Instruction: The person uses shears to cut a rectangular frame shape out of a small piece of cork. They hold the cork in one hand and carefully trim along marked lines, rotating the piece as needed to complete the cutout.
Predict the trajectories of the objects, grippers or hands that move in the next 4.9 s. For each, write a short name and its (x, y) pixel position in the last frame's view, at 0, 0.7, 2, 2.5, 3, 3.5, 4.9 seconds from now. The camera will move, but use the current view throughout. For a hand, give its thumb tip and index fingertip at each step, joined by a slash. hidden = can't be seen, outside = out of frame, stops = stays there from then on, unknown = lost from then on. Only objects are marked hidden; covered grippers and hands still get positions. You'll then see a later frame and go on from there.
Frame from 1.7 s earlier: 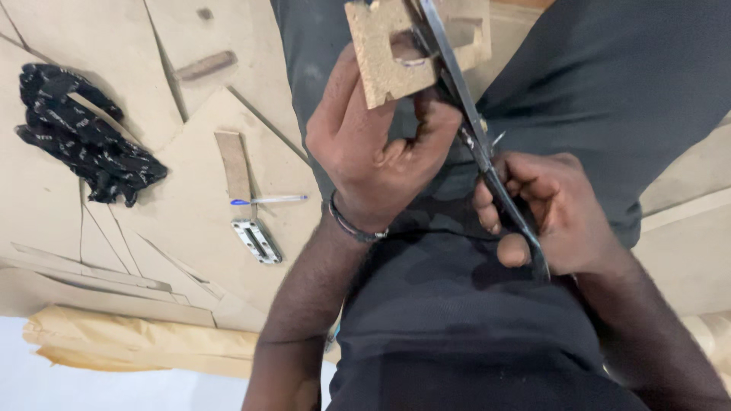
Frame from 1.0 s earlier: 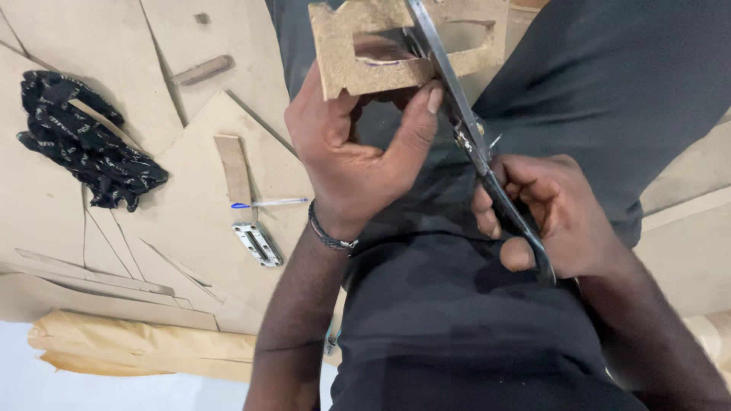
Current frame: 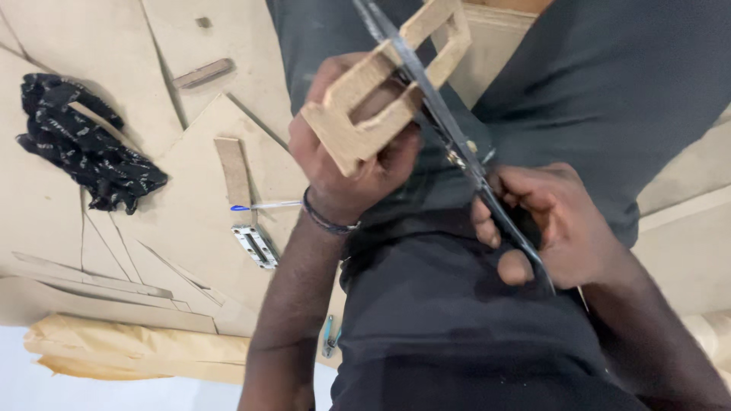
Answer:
large black-handled shears: (463, 151) (539, 90) (475, 113) (472, 125) (468, 123) (473, 124) (495, 157)
rectangular cork frame piece: (388, 82) (285, 38) (402, 60) (409, 73) (412, 83) (412, 79) (410, 86)
left hand: (414, 104)/(402, 78) (252, 111)/(299, 96) (425, 65)/(420, 50) (432, 82)/(425, 81) (433, 91)/(433, 88) (439, 80)/(435, 83) (436, 121)/(402, 48)
right hand: (502, 278)/(490, 221) (535, 214)/(530, 164) (511, 238)/(486, 177) (495, 254)/(480, 183) (482, 248)/(484, 183) (475, 244)/(491, 190) (591, 273)/(514, 221)

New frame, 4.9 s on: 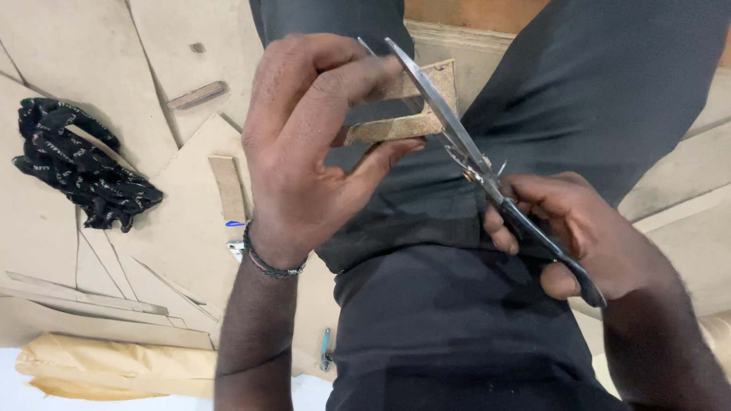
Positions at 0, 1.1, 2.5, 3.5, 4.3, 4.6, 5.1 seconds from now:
large black-handled shears: (480, 171) (487, 170) (489, 190) (482, 189) (565, 82) (596, 70) (571, 71)
rectangular cork frame piece: (394, 108) (386, 116) (380, 144) (377, 147) (451, 94) (480, 50) (445, 59)
left hand: (420, 140)/(384, 76) (427, 155)/(377, 90) (425, 179)/(361, 117) (417, 179)/(363, 134) (462, 161)/(431, 115) (462, 138)/(457, 129) (461, 146)/(447, 142)
right hand: (571, 283)/(502, 232) (579, 277)/(520, 236) (570, 297)/(527, 245) (528, 281)/(526, 239) (491, 163)/(513, 143) (498, 133)/(529, 113) (483, 141)/(512, 125)

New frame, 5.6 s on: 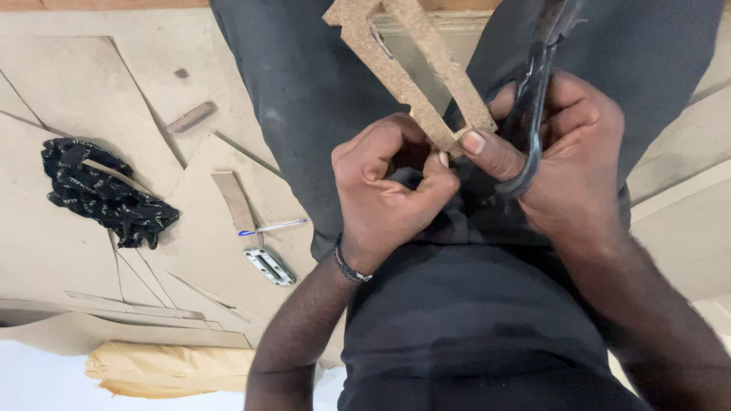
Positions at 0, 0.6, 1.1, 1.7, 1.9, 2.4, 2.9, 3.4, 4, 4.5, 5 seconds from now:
large black-handled shears: (541, 55) (554, 51) (558, 2) outside outside (547, 5) (553, 10) outside outside outside (545, 26)
rectangular cork frame piece: (409, 63) (399, 64) (475, 62) (475, 29) (463, 41) (478, 63) (496, 71) (505, 25) (526, 4) (485, 12) (496, 34)
left hand: (441, 149)/(424, 150) (436, 148)/(423, 144) (467, 138)/(453, 131) (483, 124)/(473, 118) (471, 126)/(463, 125) (479, 129)/(462, 129) (474, 132)/(467, 128) (490, 125)/(478, 112) (478, 107)/(475, 75) (471, 112)/(458, 86) (445, 106)/(442, 72)
right hand: (465, 135)/(491, 113) (468, 154)/(486, 105) (478, 126)/(496, 95) (501, 111)/(515, 71) (489, 117)/(505, 77) (491, 122)/(503, 92) (492, 121)/(503, 90) (508, 114)/(518, 92) (516, 103)/(533, 69) (492, 117)/(503, 78) (485, 107)/(488, 85)

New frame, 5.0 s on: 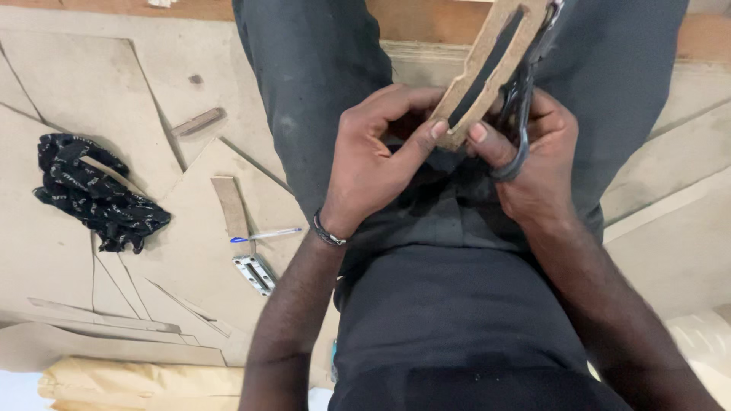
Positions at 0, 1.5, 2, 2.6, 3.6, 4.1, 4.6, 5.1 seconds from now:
large black-handled shears: (532, 63) (466, 152) (470, 154) (468, 150) (460, 146) (470, 164) (461, 167) (453, 166)
rectangular cork frame piece: (491, 66) (423, 58) (430, 59) (431, 61) (424, 57) (444, 66) (456, 77) (468, 89)
left hand: (445, 124)/(443, 95) (409, 107)/(410, 108) (419, 113)/(417, 115) (417, 118)/(415, 120) (402, 107)/(407, 110) (400, 113)/(395, 134) (392, 127)/(380, 141) (395, 135)/(390, 146)
right hand: (479, 128)/(481, 110) (485, 279)/(470, 201) (501, 283)/(471, 196) (492, 280)/(467, 189) (495, 273)/(468, 206) (535, 280)/(496, 211) (519, 276)/(494, 214) (512, 278)/(477, 214)

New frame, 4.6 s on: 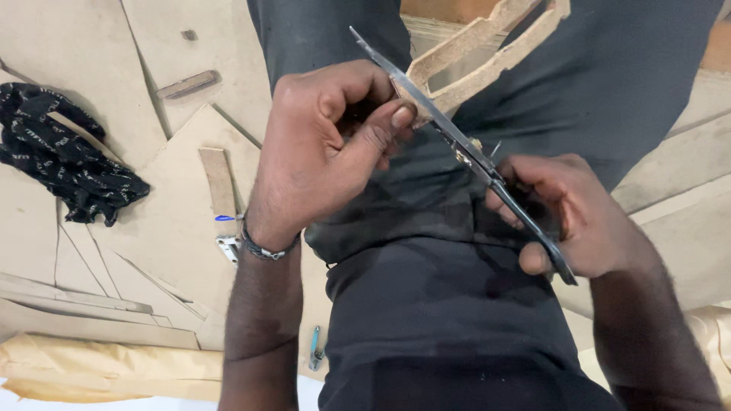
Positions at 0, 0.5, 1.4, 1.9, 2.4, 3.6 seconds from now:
large black-handled shears: (473, 155) (466, 153) (470, 145) (456, 129) (444, 147) (323, 180)
rectangular cork frame piece: (485, 55) (497, 70) (462, 67) (480, 44) (428, 73) (304, 126)
left hand: (411, 104)/(395, 120) (412, 114)/(405, 126) (410, 117)/(403, 125) (410, 99)/(400, 92) (394, 109)/(384, 98) (253, 171)/(231, 160)
right hand: (529, 270)/(499, 207) (524, 272)/(483, 206) (514, 255)/(507, 204) (452, 233)/(493, 192) (471, 264)/(471, 217) (386, 214)/(398, 223)

